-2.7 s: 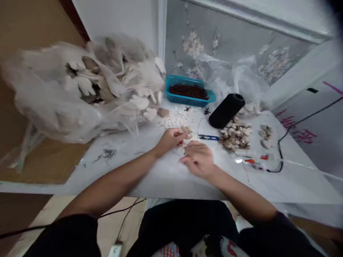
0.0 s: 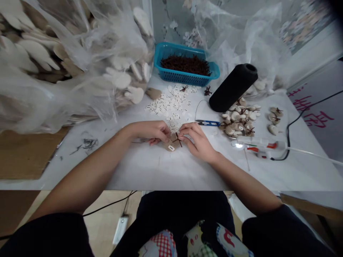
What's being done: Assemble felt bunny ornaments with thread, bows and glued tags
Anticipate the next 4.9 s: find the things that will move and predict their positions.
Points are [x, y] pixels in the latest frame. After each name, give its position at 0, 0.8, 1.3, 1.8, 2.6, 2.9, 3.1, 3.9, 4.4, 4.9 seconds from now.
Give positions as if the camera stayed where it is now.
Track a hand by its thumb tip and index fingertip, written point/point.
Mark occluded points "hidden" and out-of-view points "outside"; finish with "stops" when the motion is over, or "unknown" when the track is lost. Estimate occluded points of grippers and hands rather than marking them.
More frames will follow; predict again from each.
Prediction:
black thread spool: [233, 88] [233, 88] [233, 88] [233, 88] [212, 74] [200, 64] [201, 69] stops
blue thread snips: [208, 123] [208, 123] [208, 123] [208, 123] [208, 123] [208, 123] [208, 123] [221, 112] [230, 106] [219, 112]
white hot glue gun: [260, 148] [260, 148] [260, 148] [260, 148] [271, 139] [290, 143] [286, 144] [284, 145] [297, 148] [297, 148]
felt bunny ornament with tag: [171, 143] [172, 144] [172, 142] [188, 114] hidden hidden hidden hidden hidden hidden
small brown bow: [178, 139] [174, 143] [173, 140] [189, 110] hidden hidden hidden hidden hidden hidden
white felt bunny with thread: hidden hidden hidden hidden [231, 122] [231, 122] [231, 122] [231, 122] [225, 120] [238, 106]
left hand: [170, 145]/[166, 144] [170, 146]/[168, 146] [169, 145]/[166, 144] [189, 110]/[185, 114] [220, 74]/[214, 47] [207, 72]/[200, 35] [216, 137]/[225, 122] [227, 112]/[227, 113] [233, 110]/[225, 112] [238, 88]/[231, 86]
right hand: [183, 136]/[179, 138] [179, 140]/[175, 142] [187, 133]/[184, 134] [266, 175]/[270, 177] [270, 145]/[263, 145] [289, 150]/[282, 150] [287, 149]/[284, 151] [288, 154]/[296, 151] [312, 160]/[313, 171] [248, 107]/[237, 103]

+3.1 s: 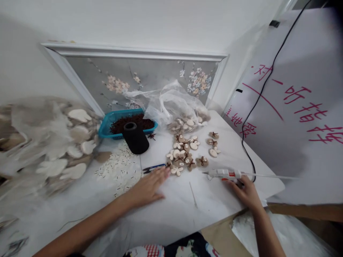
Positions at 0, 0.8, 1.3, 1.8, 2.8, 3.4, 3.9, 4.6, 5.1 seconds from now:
blue thread snips: [154, 168] [163, 167] [160, 166] [158, 169] [154, 173] [131, 199] [128, 202] [122, 204] [137, 178]
white felt bunny with thread: [177, 170] [177, 170] [162, 177] [150, 179] [138, 203] [138, 207] [139, 211] [139, 212] [135, 209]
left hand: [163, 192]/[169, 174] [167, 166]/[170, 164] [159, 172]/[160, 171] [135, 176]/[140, 167] [131, 201]/[135, 201] [132, 202]/[136, 202] [133, 204]/[137, 206] [133, 203]/[137, 205] [16, 256]/outside
right hand: [227, 180]/[229, 180] [229, 185]/[237, 179] [232, 195]/[238, 205] [143, 189]/[146, 178] [155, 176]/[156, 172] [143, 201]/[142, 202] [144, 204]/[144, 208] [145, 202]/[144, 206] [154, 175]/[153, 171]

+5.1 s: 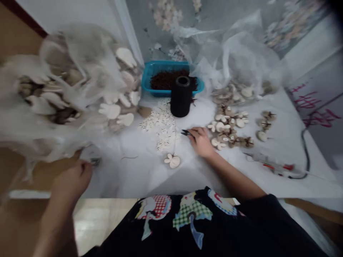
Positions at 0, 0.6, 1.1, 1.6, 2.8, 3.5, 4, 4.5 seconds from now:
blue thread snips: [188, 133] [223, 124] stops
small clear plastic bag of finished ornaments: [238, 68] [238, 68] [238, 68] [238, 68] [243, 73] [249, 91] [248, 80] [275, 75]
white felt bunny with thread: [173, 161] [173, 161] [190, 155] [219, 136] hidden hidden hidden hidden
bunch of felt bunny ornaments: hidden hidden hidden hidden [207, 124] [233, 125] hidden hidden
handful of tagged felt bunny ornaments: hidden hidden hidden hidden hidden hidden [272, 113] [247, 118]
left hand: [92, 162]/[90, 167] [160, 159]/[161, 153] [188, 153]/[190, 154] [216, 131]/[225, 119] [224, 101]/[239, 67] [246, 112]/[246, 108] [247, 79]/[254, 76] [238, 128]/[241, 111]
right hand: [190, 135]/[188, 131] [204, 143]/[200, 136] [212, 144]/[209, 142] [229, 143]/[233, 137] [190, 128]/[197, 119] [244, 115]/[230, 107] outside outside

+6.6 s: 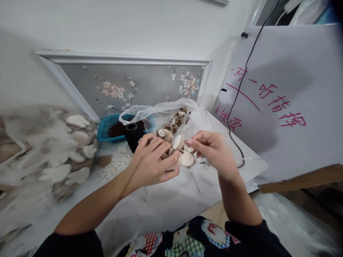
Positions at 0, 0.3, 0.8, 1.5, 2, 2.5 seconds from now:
handful of tagged felt bunny ornaments: [176, 145] [162, 152] [142, 158] [148, 190] [148, 182] [151, 179]
left hand: [176, 159]/[177, 155] [168, 166]/[180, 160] [165, 173]/[165, 168] [152, 194]/[148, 195] [145, 189]/[145, 193] [150, 185]/[149, 188]
right hand: [184, 143]/[189, 147] [178, 140]/[181, 144] [204, 132]/[205, 137] [205, 147]/[193, 148] [217, 187]/[223, 202] [235, 254]/[212, 254]

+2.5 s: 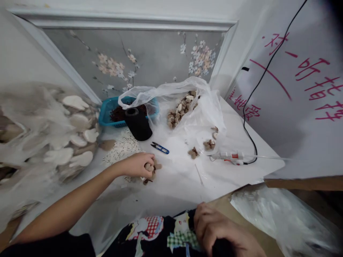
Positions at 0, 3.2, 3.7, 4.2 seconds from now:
few brown felt bunny ornaments: [209, 144] [213, 126] [217, 110] [225, 77]
right hand: outside [206, 133]/[208, 126] unknown

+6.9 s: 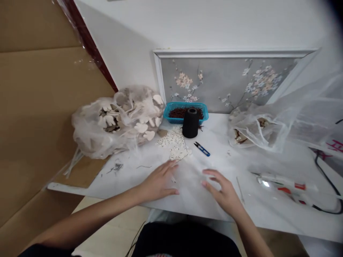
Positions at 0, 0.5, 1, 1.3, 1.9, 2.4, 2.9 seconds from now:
black thread spool: [191, 123] [189, 122] [209, 126] [211, 129] [208, 131] stops
handful of felt bunny cutouts: hidden hidden hidden hidden hidden [111, 121] [149, 115]
left hand: [180, 192]/[181, 167] [184, 166]/[176, 148] [185, 170]/[185, 153] [162, 155]/[163, 144] unknown
right hand: [202, 183]/[201, 171] [183, 125]/[197, 114] [202, 127]/[215, 118] [204, 138]/[224, 125] [198, 136]/[213, 127] [200, 136]/[212, 129] [201, 135]/[212, 127]

